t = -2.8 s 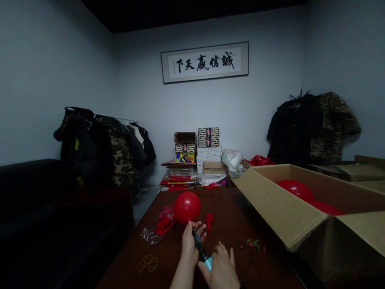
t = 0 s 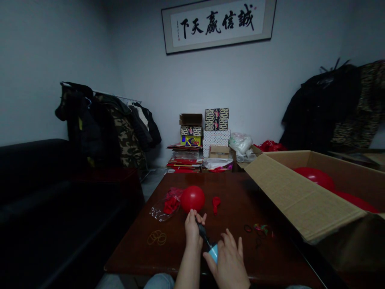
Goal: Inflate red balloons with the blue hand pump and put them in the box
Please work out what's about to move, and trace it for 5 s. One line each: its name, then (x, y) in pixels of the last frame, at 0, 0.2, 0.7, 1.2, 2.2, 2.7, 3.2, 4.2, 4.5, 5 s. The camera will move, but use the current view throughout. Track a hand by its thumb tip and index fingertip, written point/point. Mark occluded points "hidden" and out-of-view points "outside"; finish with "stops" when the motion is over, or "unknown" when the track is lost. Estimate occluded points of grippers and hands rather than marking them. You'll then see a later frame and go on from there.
partly inflated red balloon: (192, 199) (178, 196) (186, 191) (185, 189) (181, 199) (175, 196) (178, 192) (188, 191) (182, 194) (176, 191)
blue hand pump with black nozzle: (214, 253) (217, 261) (223, 263) (221, 260) (210, 249) (219, 263) (221, 265) (210, 237) (214, 250) (223, 266)
left hand: (193, 208)/(196, 215) (188, 205)/(191, 212) (191, 204)/(194, 209) (193, 204)/(196, 209) (188, 212)/(191, 216) (182, 207)/(183, 211) (186, 206)/(188, 209) (194, 202)/(197, 208) (189, 203)/(191, 207) (180, 200)/(182, 203)
right hand: (208, 252)/(216, 246) (208, 261)/(217, 250) (213, 262)/(223, 252) (212, 257)/(220, 248) (201, 250)/(210, 240) (210, 261)/(218, 253) (210, 263)/(219, 255) (204, 234)/(211, 231) (207, 250)/(216, 239) (219, 267)/(224, 259)

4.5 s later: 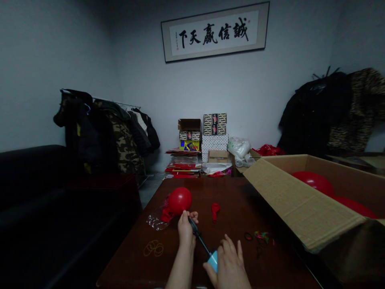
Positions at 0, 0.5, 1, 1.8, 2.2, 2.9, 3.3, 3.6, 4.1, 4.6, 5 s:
partly inflated red balloon: (180, 201) (174, 198) (171, 194) (190, 200) (184, 198) (175, 200) (179, 198) (189, 201) (187, 198) (189, 200) (181, 196)
blue hand pump with black nozzle: (214, 261) (223, 279) (222, 277) (215, 255) (212, 253) (218, 282) (222, 285) (221, 271) (213, 255) (211, 258) (209, 262)
left hand: (188, 210)/(190, 214) (178, 208)/(180, 211) (180, 206)/(182, 209) (197, 215)/(199, 221) (191, 211)/(193, 216) (179, 214)/(181, 215) (183, 213)/(185, 216) (196, 217)/(197, 221) (196, 214)/(197, 221) (195, 214)/(197, 222) (187, 208)/(190, 214)
right hand: (206, 262)/(216, 249) (219, 280)/(224, 271) (217, 286)/(222, 273) (209, 254)/(215, 248) (205, 257)/(211, 250) (210, 282)/(219, 277) (213, 279)/(221, 278) (214, 271)/(221, 263) (207, 251)/(212, 246) (205, 256)/(211, 251) (203, 263)/(211, 256)

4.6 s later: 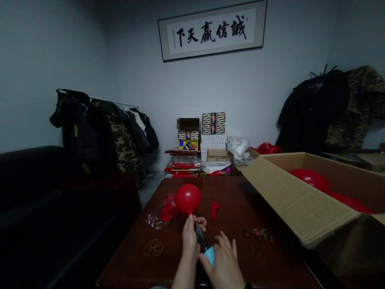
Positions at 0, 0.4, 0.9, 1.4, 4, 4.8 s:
partly inflated red balloon: (188, 199) (180, 195) (169, 195) (171, 196) (162, 200) (186, 198)
blue hand pump with black nozzle: (209, 255) (208, 259) (217, 281) (219, 281) (216, 280) (211, 251)
left hand: (193, 213)/(196, 220) (185, 206)/(189, 213) (173, 206)/(175, 210) (178, 208)/(180, 211) (171, 211)/(173, 214) (193, 211)/(195, 216)

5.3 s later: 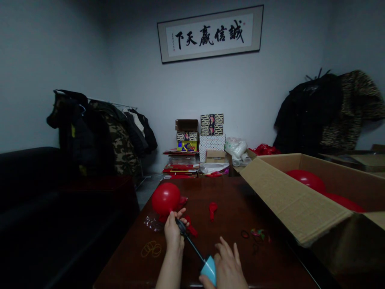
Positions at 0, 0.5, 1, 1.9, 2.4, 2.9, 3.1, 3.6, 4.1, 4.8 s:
partly inflated red balloon: (166, 199) (160, 200) (180, 199) (191, 205) (184, 190) (189, 192) (193, 192) (193, 197) (191, 200) (188, 203)
blue hand pump with black nozzle: (209, 269) (215, 286) (215, 259) (213, 253) (215, 252) (218, 249) (217, 245) (213, 245) (210, 246) (220, 272)
left hand: (175, 211)/(177, 215) (167, 211)/(168, 216) (189, 212)/(191, 217) (196, 210)/(198, 218) (188, 196)/(189, 201) (193, 200)/(194, 205) (197, 203)/(200, 208) (197, 209)/(200, 215) (195, 207)/(197, 213) (192, 210)/(193, 215)
right hand: (204, 276)/(212, 259) (209, 282)/(216, 278) (209, 260)/(216, 250) (211, 255)/(215, 249) (212, 253)/(217, 248) unknown

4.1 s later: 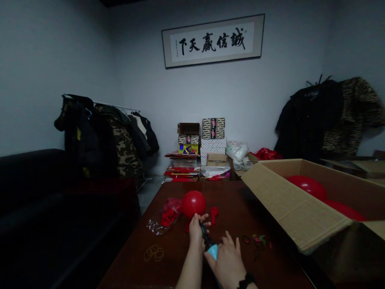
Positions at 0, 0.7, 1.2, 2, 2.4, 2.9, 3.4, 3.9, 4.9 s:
partly inflated red balloon: (194, 205) (191, 207) (196, 206) (196, 207) (194, 209) (177, 204) (190, 204) (191, 205) (185, 204)
blue hand pump with black nozzle: (213, 251) (223, 277) (219, 260) (217, 254) (216, 257) (218, 270) (217, 257) (215, 250) (213, 256)
left hand: (198, 212)/(199, 218) (195, 215)/(196, 219) (201, 217)/(204, 222) (203, 222)/(204, 226) (202, 223)/(203, 226) (187, 213)/(189, 217) (197, 217)/(199, 221) (201, 221)/(203, 224) (195, 218)/(197, 220)
right hand: (209, 250)/(216, 249) (217, 275)/(224, 273) (215, 256)/(220, 254) (212, 248)/(217, 248) (211, 250)/(216, 249) (212, 270)/(218, 264) (212, 253)/(216, 252) (209, 244)/(215, 243) (208, 254)/(214, 251)

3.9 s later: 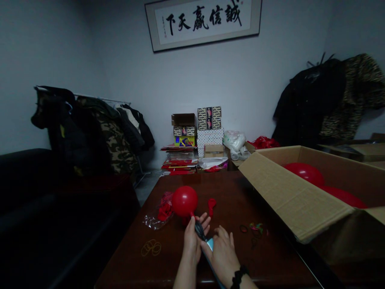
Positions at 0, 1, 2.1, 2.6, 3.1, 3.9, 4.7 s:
partly inflated red balloon: (185, 201) (179, 200) (182, 199) (190, 198) (181, 198) (170, 197) (192, 197)
blue hand pump with black nozzle: (210, 245) (208, 251) (217, 257) (215, 244) (210, 244) (215, 267) (215, 249)
left hand: (195, 216)/(198, 219) (189, 213)/(191, 216) (190, 211)/(193, 214) (199, 214)/(203, 219) (194, 211)/(195, 213) (179, 205)/(181, 207) (199, 212)/(201, 216)
right hand: (204, 240)/(210, 238) (203, 250)/(209, 245) (211, 255)/(216, 249) (209, 240)/(215, 235) (207, 245)/(210, 239) (211, 272)/(217, 261) (211, 248)/(217, 244)

